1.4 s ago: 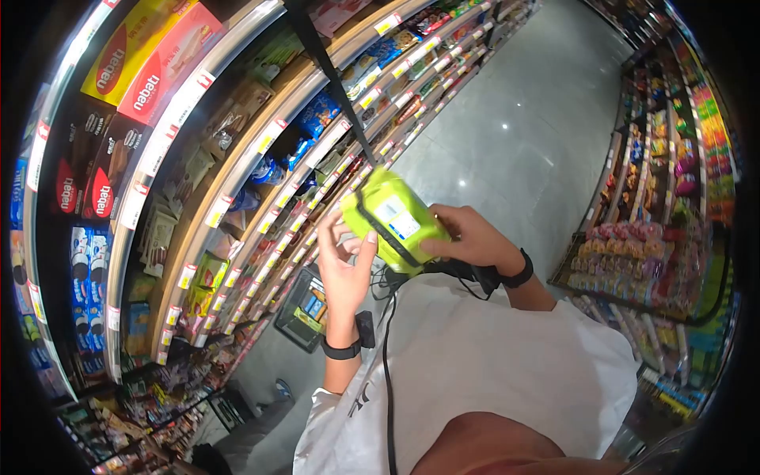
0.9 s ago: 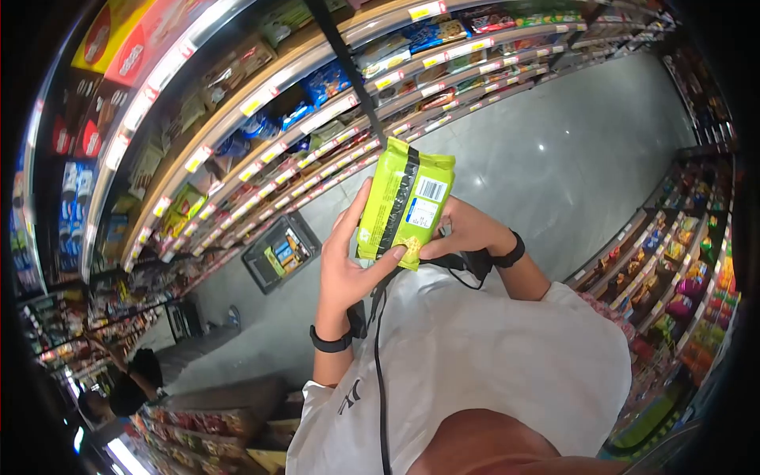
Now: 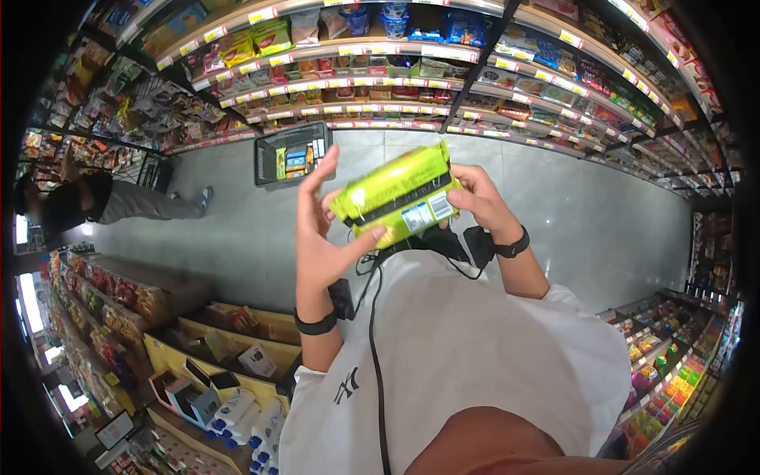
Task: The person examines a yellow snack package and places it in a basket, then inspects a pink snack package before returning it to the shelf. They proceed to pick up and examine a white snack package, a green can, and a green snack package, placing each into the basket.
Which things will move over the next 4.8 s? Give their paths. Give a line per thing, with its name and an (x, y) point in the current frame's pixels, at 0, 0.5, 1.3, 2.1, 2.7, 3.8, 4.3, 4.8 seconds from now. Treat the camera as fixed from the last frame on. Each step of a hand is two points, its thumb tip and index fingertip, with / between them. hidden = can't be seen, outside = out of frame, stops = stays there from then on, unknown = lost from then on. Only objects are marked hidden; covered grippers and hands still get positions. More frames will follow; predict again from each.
lime-green cracker package: (395, 196) (358, 216) (353, 235) (418, 230) (563, 235) (450, 218) (320, 230) (235, 146)
left hand: (384, 229)/(335, 159) (335, 251)/(296, 201) (331, 273)/(301, 229) (402, 264)/(370, 222) (581, 275)/(575, 238) (452, 232)/(429, 194) (307, 242)/(290, 216) (219, 163)/(207, 154)
right hand: (445, 196)/(427, 189) (403, 216)/(391, 216) (392, 234)/(381, 233) (465, 235)/(448, 229) (597, 277)/(602, 250) (494, 254)/(493, 224) (328, 222)/(314, 196) (238, 125)/(226, 104)

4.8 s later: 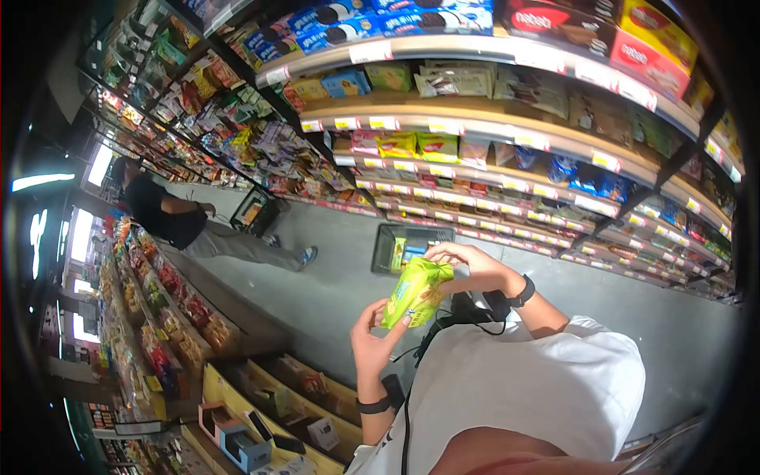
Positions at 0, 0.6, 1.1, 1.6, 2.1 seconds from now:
lime-green cracker package: (416, 293) (387, 97) (387, 94) (373, 92) (386, 97)
left hand: (406, 318)/(391, 301) (324, 208)/(323, 198) (292, 185)/(296, 178) (284, 185)/(290, 180) (286, 193)/(291, 187)
right hand: (439, 291)/(426, 258) (395, 100)/(403, 90) (392, 101)/(409, 87) (372, 79)/(387, 62) (391, 79)/(408, 66)

